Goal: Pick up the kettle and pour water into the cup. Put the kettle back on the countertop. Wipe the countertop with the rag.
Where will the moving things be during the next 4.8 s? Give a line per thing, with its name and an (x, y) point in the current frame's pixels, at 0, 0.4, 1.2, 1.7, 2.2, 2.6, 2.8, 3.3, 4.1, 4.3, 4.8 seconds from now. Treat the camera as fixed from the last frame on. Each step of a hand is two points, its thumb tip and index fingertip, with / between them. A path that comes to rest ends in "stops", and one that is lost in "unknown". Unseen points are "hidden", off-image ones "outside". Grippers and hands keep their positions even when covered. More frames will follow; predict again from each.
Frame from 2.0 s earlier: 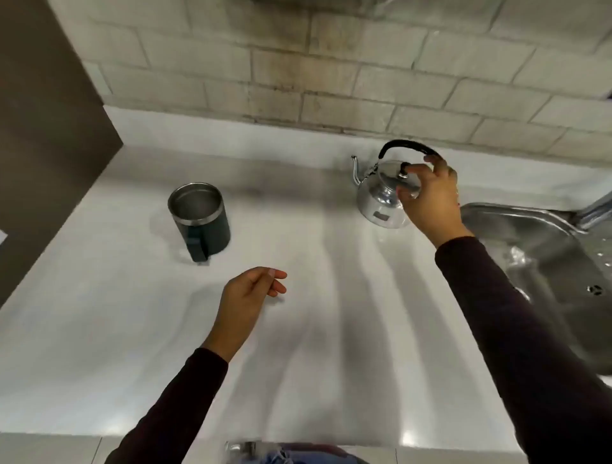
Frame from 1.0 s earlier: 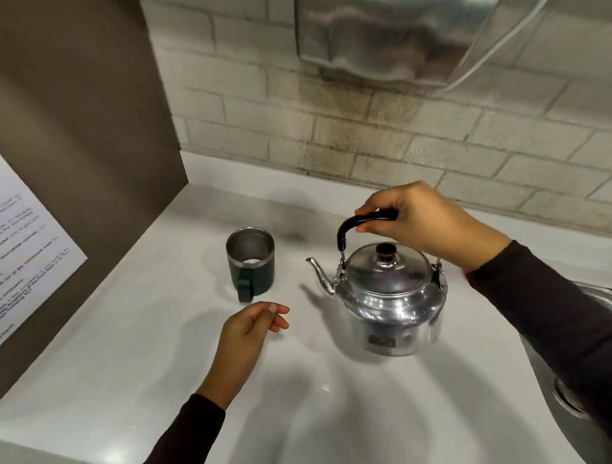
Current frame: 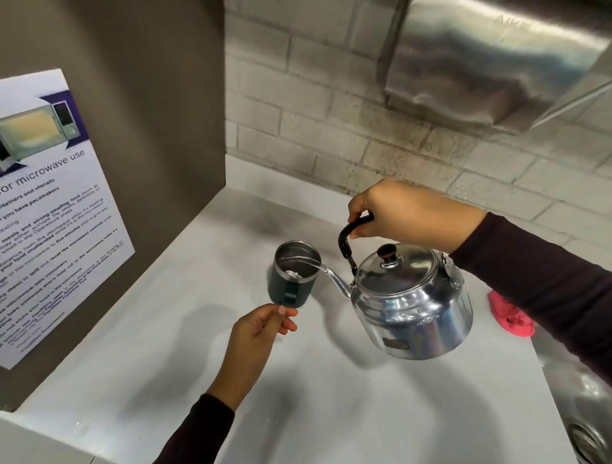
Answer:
silver metal kettle: (409, 304) (415, 305) (419, 297) (419, 295) (406, 311) (438, 322) (457, 317) (479, 291) (470, 289) stops
pink-red rag: (512, 314) (512, 314) (512, 314) (512, 314) (512, 314) (512, 314) (512, 314) (512, 314) (512, 314) (511, 308) (496, 338)
left hand: (277, 309)/(297, 314) (281, 305)/(300, 311) (282, 303)/(299, 310) (283, 302)/(301, 309) (297, 307)/(314, 315) (339, 314)/(360, 325) (368, 315)/(389, 325) (390, 321)/(414, 330) (416, 339)/(438, 351) (419, 342)/(441, 354) (404, 337)/(428, 348)
right hand: (349, 233)/(352, 225) (349, 237)/(353, 229) (348, 226)/(351, 216) (346, 225)/(349, 213) (383, 240)/(394, 234) (456, 261)/(473, 270) (482, 266)/(495, 278) (496, 241)/(508, 257) (496, 296)/(496, 282) (513, 312)/(513, 306) (498, 345)/(502, 345)

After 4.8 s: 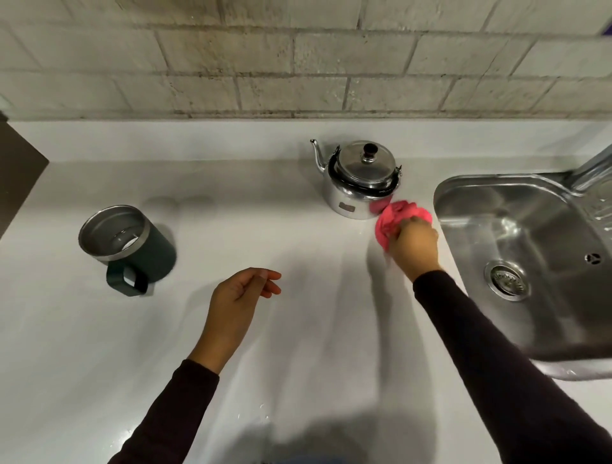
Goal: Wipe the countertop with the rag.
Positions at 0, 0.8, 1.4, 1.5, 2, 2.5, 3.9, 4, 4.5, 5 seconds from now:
dark green mug: (128, 247) (128, 247) (124, 243) (121, 241) (57, 240) (37, 260) (116, 252) (117, 253) stops
pink-red rag: (400, 222) (244, 278) (248, 257) (240, 240) (198, 258) (196, 224) (221, 303) (221, 303) (226, 317) (365, 282)
left hand: (258, 273)/(280, 276) (90, 296)/(111, 290) (126, 259)/(122, 283) (124, 257)/(117, 282) (56, 262)/(50, 291) (33, 283)/(49, 301) (117, 272)/(124, 292) (118, 272)/(122, 293) (96, 299)/(108, 299) (244, 280)/(256, 293)
right hand: (391, 231)/(399, 228) (212, 282)/(212, 291) (204, 272)/(224, 236) (206, 245)/(213, 223) (162, 271)/(170, 240) (168, 226)/(172, 211) (180, 326)/(196, 286) (180, 325)/(195, 286) (203, 344)/(207, 312) (364, 301)/(369, 276)

